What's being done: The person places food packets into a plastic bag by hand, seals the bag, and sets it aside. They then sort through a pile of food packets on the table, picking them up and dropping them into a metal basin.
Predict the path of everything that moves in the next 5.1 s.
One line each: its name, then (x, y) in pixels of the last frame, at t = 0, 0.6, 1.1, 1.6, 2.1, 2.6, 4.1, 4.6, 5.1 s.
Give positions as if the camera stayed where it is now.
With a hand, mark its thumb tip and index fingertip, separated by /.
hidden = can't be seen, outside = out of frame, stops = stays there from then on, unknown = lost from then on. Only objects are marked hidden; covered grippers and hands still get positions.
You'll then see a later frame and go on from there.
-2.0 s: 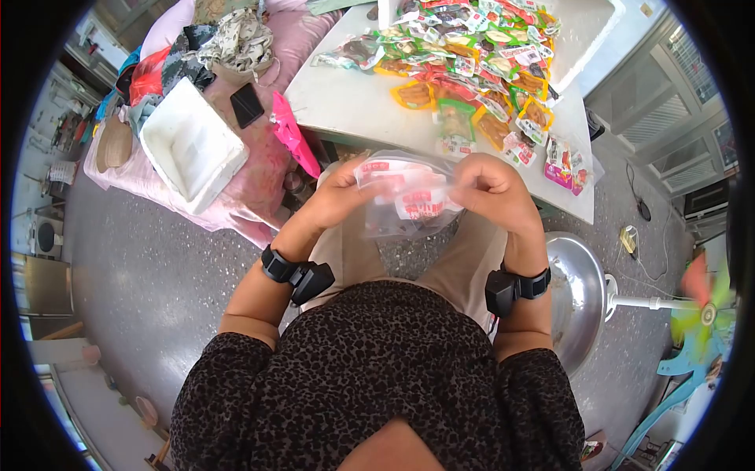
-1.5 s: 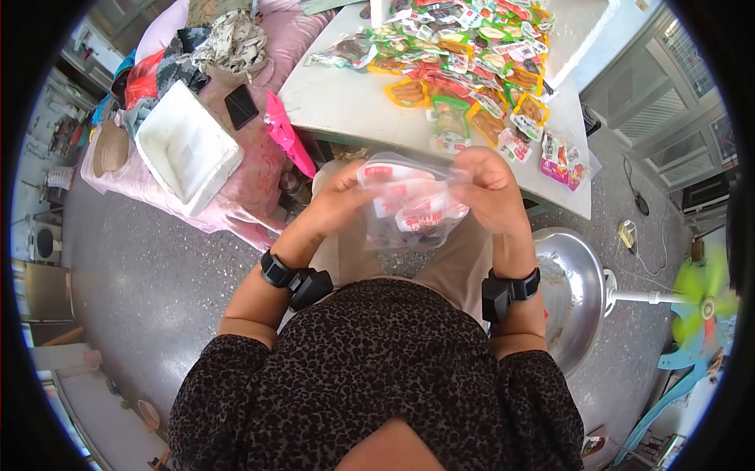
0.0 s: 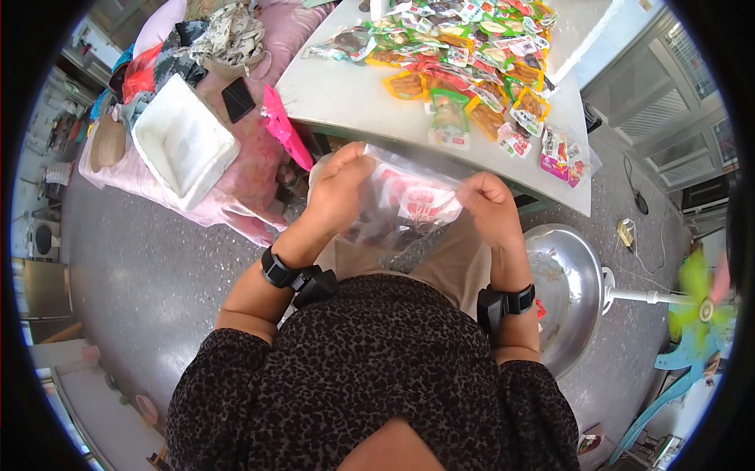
clear bag filled with red-and-white food packets: (401, 200) (399, 211) (417, 227) (577, 262) (526, 344) (514, 330) hidden hidden hidden
left hand: (367, 151)/(380, 156) (391, 160)/(395, 167) (432, 221)/(440, 200) (414, 181)/(419, 171) (400, 193)/(399, 188) (396, 195)/(395, 190) (198, 150)/(192, 149) (208, 135)/(199, 140) (192, 138)/(192, 142)
right hand: (460, 193)/(459, 190) (432, 206)/(431, 203) (468, 220)/(465, 220) (595, 281)/(591, 283) (540, 349)/(536, 352) (536, 372)/(535, 373) (474, 204)/(475, 194) stops

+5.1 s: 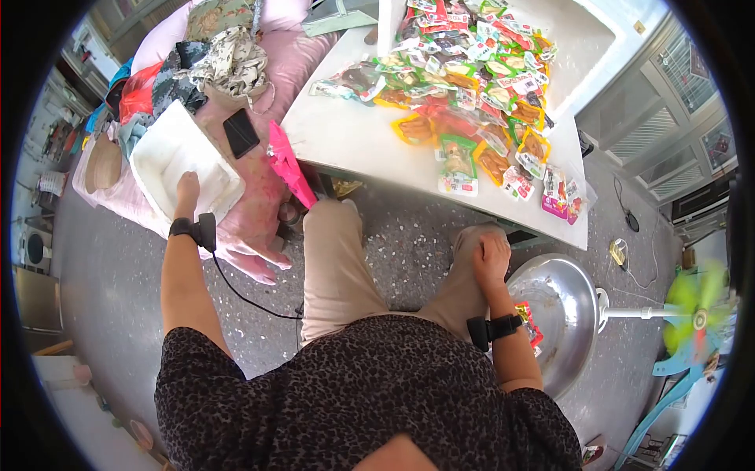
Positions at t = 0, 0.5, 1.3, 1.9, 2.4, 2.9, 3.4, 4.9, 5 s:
clear plastic zip bag: hidden (191, 189) (378, 186) (412, 223) (418, 235) (415, 231) (417, 223) (368, 146) (367, 147)
left hand: (193, 172)/(193, 175) (181, 170)/(179, 180) (304, 148)/(330, 145) (369, 201)/(365, 196) (428, 240)/(424, 239) (443, 242)/(437, 239) (431, 230)/(431, 229) (404, 166)/(398, 167) (404, 165)/(398, 167)
right hand: (481, 248)/(483, 239) (481, 249)/(482, 241) (448, 212)/(441, 195) (445, 224)/(444, 222) (430, 255)/(428, 243) (443, 233)/(440, 233) (453, 219)/(449, 222) (430, 192)/(440, 164) (434, 199)/(441, 172)

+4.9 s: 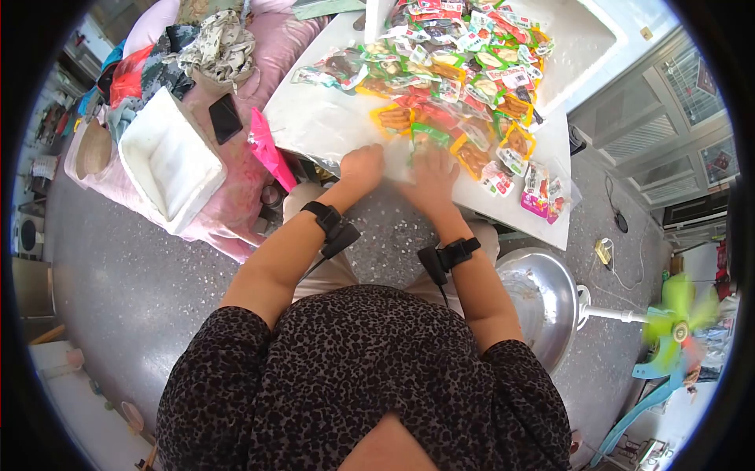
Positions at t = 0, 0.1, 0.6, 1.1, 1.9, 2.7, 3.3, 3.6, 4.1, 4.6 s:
clear plastic zip bag: (344, 137) (343, 137) (347, 137) (352, 137) (362, 147) (381, 137) (370, 140) (374, 138) stops
green food packet with white label: (428, 144) (426, 146) (423, 163) (430, 170) (401, 171) (382, 135) (368, 136) stops
yellow-edged food packet: (516, 148) (516, 148) (516, 148) (516, 148) (516, 148) (516, 148) (516, 142) (516, 148) (520, 151) (481, 151)
left hand: (379, 157)/(373, 158) (380, 157)/(374, 158) (383, 158)/(377, 159) (390, 159)/(385, 162) (407, 165)/(401, 162) (410, 162)/(407, 161) (399, 167)/(394, 167) stops
right hand: (404, 184)/(416, 157) (407, 191)/(416, 165) (428, 184)/(445, 160) (438, 171)/(442, 160) (420, 169)/(427, 157) (418, 154)/(417, 145) (495, 136)/(499, 134) (518, 151)/(533, 156) (527, 161)/(528, 155) (511, 147)/(511, 148)

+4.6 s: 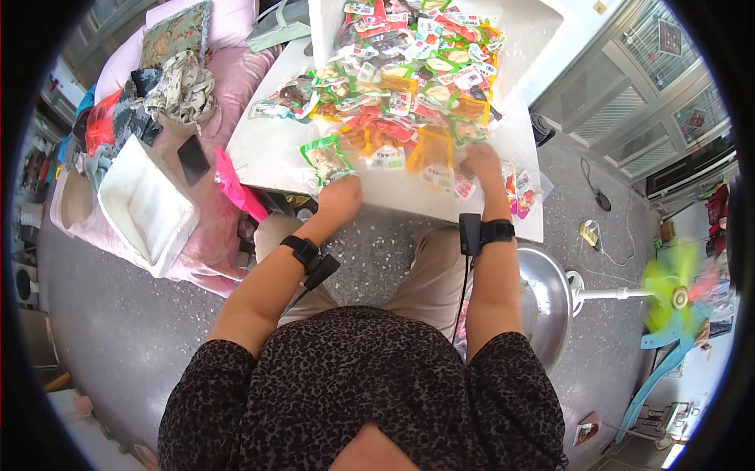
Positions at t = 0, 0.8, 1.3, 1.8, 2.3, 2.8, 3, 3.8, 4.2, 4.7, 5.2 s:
clear plastic zip bag: (333, 165) (331, 164) (333, 167) (333, 182) (333, 186) (335, 185) (334, 181) (337, 178) (335, 176) (332, 172) (327, 171)
green food packet with white and red label: hidden (466, 120) (474, 121) (373, 216) (390, 243) (402, 221) (400, 212) (391, 185) (386, 188) (380, 185) (345, 175)
left hand: (356, 189)/(353, 190) (358, 189)/(354, 188) (358, 188)/(354, 189) (367, 197)/(381, 202) (373, 231)/(381, 225) (362, 211)/(354, 192) (353, 202)/(349, 183) (356, 200)/(352, 189) (353, 199)/(350, 193) (349, 197)/(350, 186) (354, 196)/(355, 188)
right hand: (468, 149)/(469, 150) (464, 134)/(468, 130) (487, 122)/(485, 124) (385, 226)/(384, 223) (409, 243)/(400, 235) (414, 229)/(412, 219) (411, 220)/(410, 207) (408, 189)/(405, 180) (404, 192)/(398, 179) (388, 189)/(385, 175) (343, 202)/(340, 196)

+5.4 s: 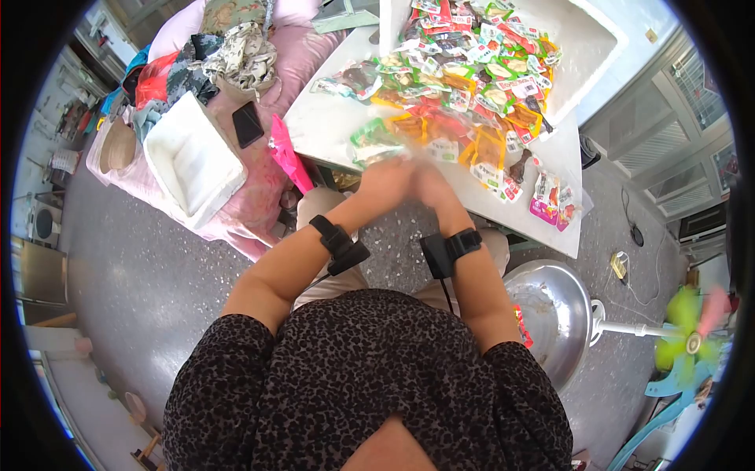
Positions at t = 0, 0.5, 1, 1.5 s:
green food packet with white label: (372, 139) (356, 137) stops
green food packet with white and red label: (387, 146) (373, 134) stops
green-edged packet of tan food: hidden hidden (418, 97) (424, 114)
left hand: (406, 177)/(408, 169) (392, 167)/(390, 165) (395, 173)/(393, 172) (398, 172)/(395, 172)
right hand: (399, 169)/(395, 170) (399, 163)/(395, 165) (405, 101)/(401, 100) (438, 132)/(437, 124)

